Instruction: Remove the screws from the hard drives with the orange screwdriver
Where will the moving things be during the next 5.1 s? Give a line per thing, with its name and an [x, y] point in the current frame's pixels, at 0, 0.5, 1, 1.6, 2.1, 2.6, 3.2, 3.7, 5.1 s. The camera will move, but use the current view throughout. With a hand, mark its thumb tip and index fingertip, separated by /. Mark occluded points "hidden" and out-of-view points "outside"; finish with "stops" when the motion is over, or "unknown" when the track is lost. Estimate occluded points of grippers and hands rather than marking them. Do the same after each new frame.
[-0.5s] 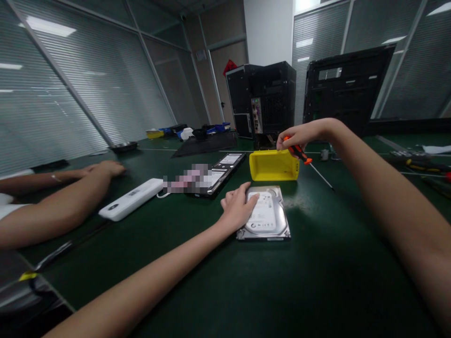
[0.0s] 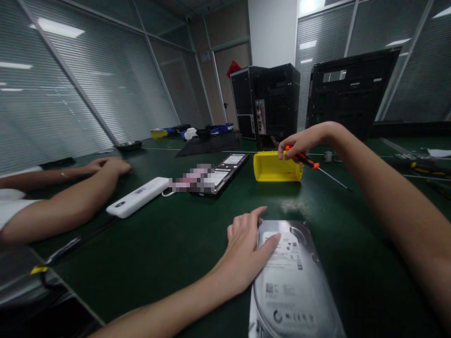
orange and black screwdriver: [310, 162] [301, 170] [266, 179] [259, 187] [258, 189] [261, 185] [266, 185] [268, 186] [264, 171]
silver hard drive with white label: [288, 273] [295, 279] stops
yellow plastic bin: [278, 167] [277, 166] [298, 157] stops
left hand: [277, 235]/[267, 211] [264, 220]/[273, 217] [262, 223]/[260, 234] [265, 226]/[263, 235] [266, 226]/[263, 234] [266, 223]/[264, 232] [266, 223]/[264, 231] [265, 215]/[264, 227] [270, 228]/[261, 235]
right hand: [283, 161]/[282, 161] [274, 173]/[277, 174] [235, 151]/[249, 161] [236, 162]/[245, 170] [234, 163]/[244, 171] [235, 161]/[246, 168] [249, 166]/[255, 171] [256, 167]/[254, 172] [259, 151]/[253, 148]

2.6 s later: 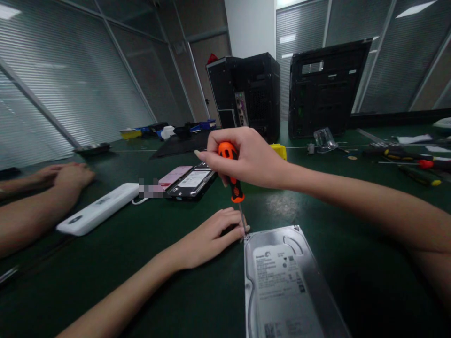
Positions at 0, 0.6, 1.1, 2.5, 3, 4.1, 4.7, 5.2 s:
orange and black screwdriver: [235, 188] [241, 187] [242, 188] [238, 171] [251, 164] [247, 177] [252, 176] [284, 176]
left hand: [248, 228]/[247, 237] [248, 227]/[247, 236] [246, 219]/[247, 232] [252, 232]/[243, 241] [255, 236]/[248, 238] [255, 234]/[249, 239] [256, 235]/[249, 236] [251, 237]/[243, 241]
right hand: [200, 161]/[216, 169] [218, 166]/[228, 172] [226, 167]/[225, 172] [229, 148]/[223, 145] [241, 148]/[238, 144] [237, 163]/[233, 156] [244, 162]/[237, 155] [294, 160]/[278, 156]

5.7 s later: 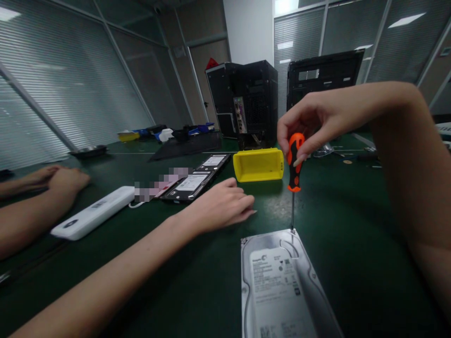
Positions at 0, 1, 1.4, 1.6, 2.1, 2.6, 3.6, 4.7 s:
orange and black screwdriver: [295, 178] [295, 179] [295, 180] [292, 181] [294, 182] [292, 184] [287, 184] [291, 184]
left hand: [254, 212]/[247, 211] [255, 167]/[253, 171] [253, 167]/[253, 170] [254, 168]/[253, 172] [253, 170]/[250, 172] [280, 203]/[284, 200] [294, 233]/[301, 235] [287, 231]/[300, 231]
right hand: [304, 159]/[284, 158] [301, 161]/[284, 161] [301, 163]/[285, 162] [299, 164]/[282, 162] [303, 167]/[287, 165] [289, 171]/[283, 170] [285, 178]/[266, 179] [284, 173]/[270, 174]

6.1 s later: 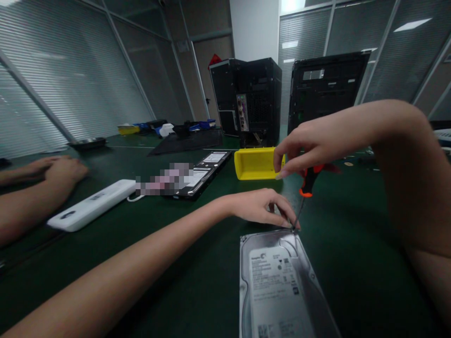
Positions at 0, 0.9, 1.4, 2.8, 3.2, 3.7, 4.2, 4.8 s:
orange and black screwdriver: [309, 185] [297, 182] [301, 182] [297, 183] [299, 181] [307, 165] [306, 168] [301, 176]
right hand: [288, 178]/[279, 174] [280, 167]/[268, 165] [287, 166]/[276, 163] [296, 175]/[268, 172] [286, 173]/[262, 165] [307, 148]/[280, 146] [303, 150]/[282, 153] [303, 162]/[276, 162]

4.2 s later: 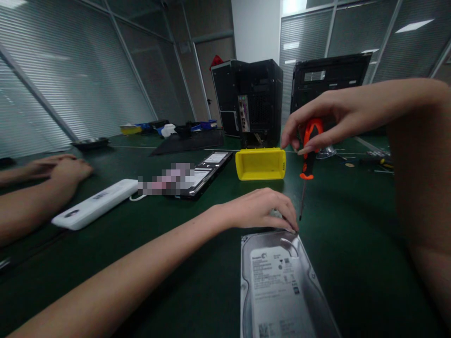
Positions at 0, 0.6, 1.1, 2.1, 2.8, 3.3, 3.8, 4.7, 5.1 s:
orange and black screwdriver: [308, 166] [304, 173] [294, 178] [296, 181] [302, 182] [297, 181] [297, 179] [300, 183] [299, 182]
left hand: [293, 232]/[303, 237] [294, 230]/[300, 230] [289, 227]/[299, 227] [293, 230]/[304, 229] [303, 225]/[307, 232] [302, 227]/[305, 229] [301, 226]/[305, 228] [291, 225]/[303, 227] [292, 223]/[304, 228]
right hand: [306, 148]/[284, 151] [306, 160]/[278, 160] [297, 170]/[279, 170] [297, 172]/[281, 176] [272, 159]/[269, 167] [287, 168]/[272, 167] [288, 168]/[275, 171] [300, 170]/[269, 172] [286, 168]/[269, 176]

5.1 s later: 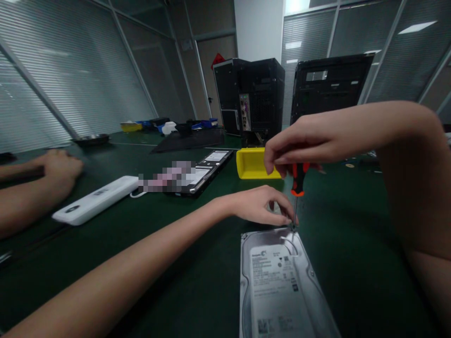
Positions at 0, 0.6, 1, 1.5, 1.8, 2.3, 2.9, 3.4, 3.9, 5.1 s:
orange and black screwdriver: [298, 183] [305, 162] [311, 163] [323, 166] [311, 172] [300, 180] [299, 182] stops
left hand: [291, 223]/[303, 228] [294, 230]/[306, 234] [297, 233]/[302, 234] [297, 232]/[299, 233] [290, 222]/[301, 226] [292, 225]/[302, 231] [295, 222]/[303, 231] [294, 222]/[305, 232] [292, 226]/[304, 232] [290, 228]/[305, 234]
right hand: [285, 169]/[269, 177] [317, 143]/[288, 148] [322, 138]/[296, 146] [322, 138]/[302, 147] [309, 148]/[293, 159] [299, 166]/[279, 172] [298, 169]/[284, 177] [303, 172]/[284, 178] [296, 172]/[272, 175] [293, 169]/[271, 167]

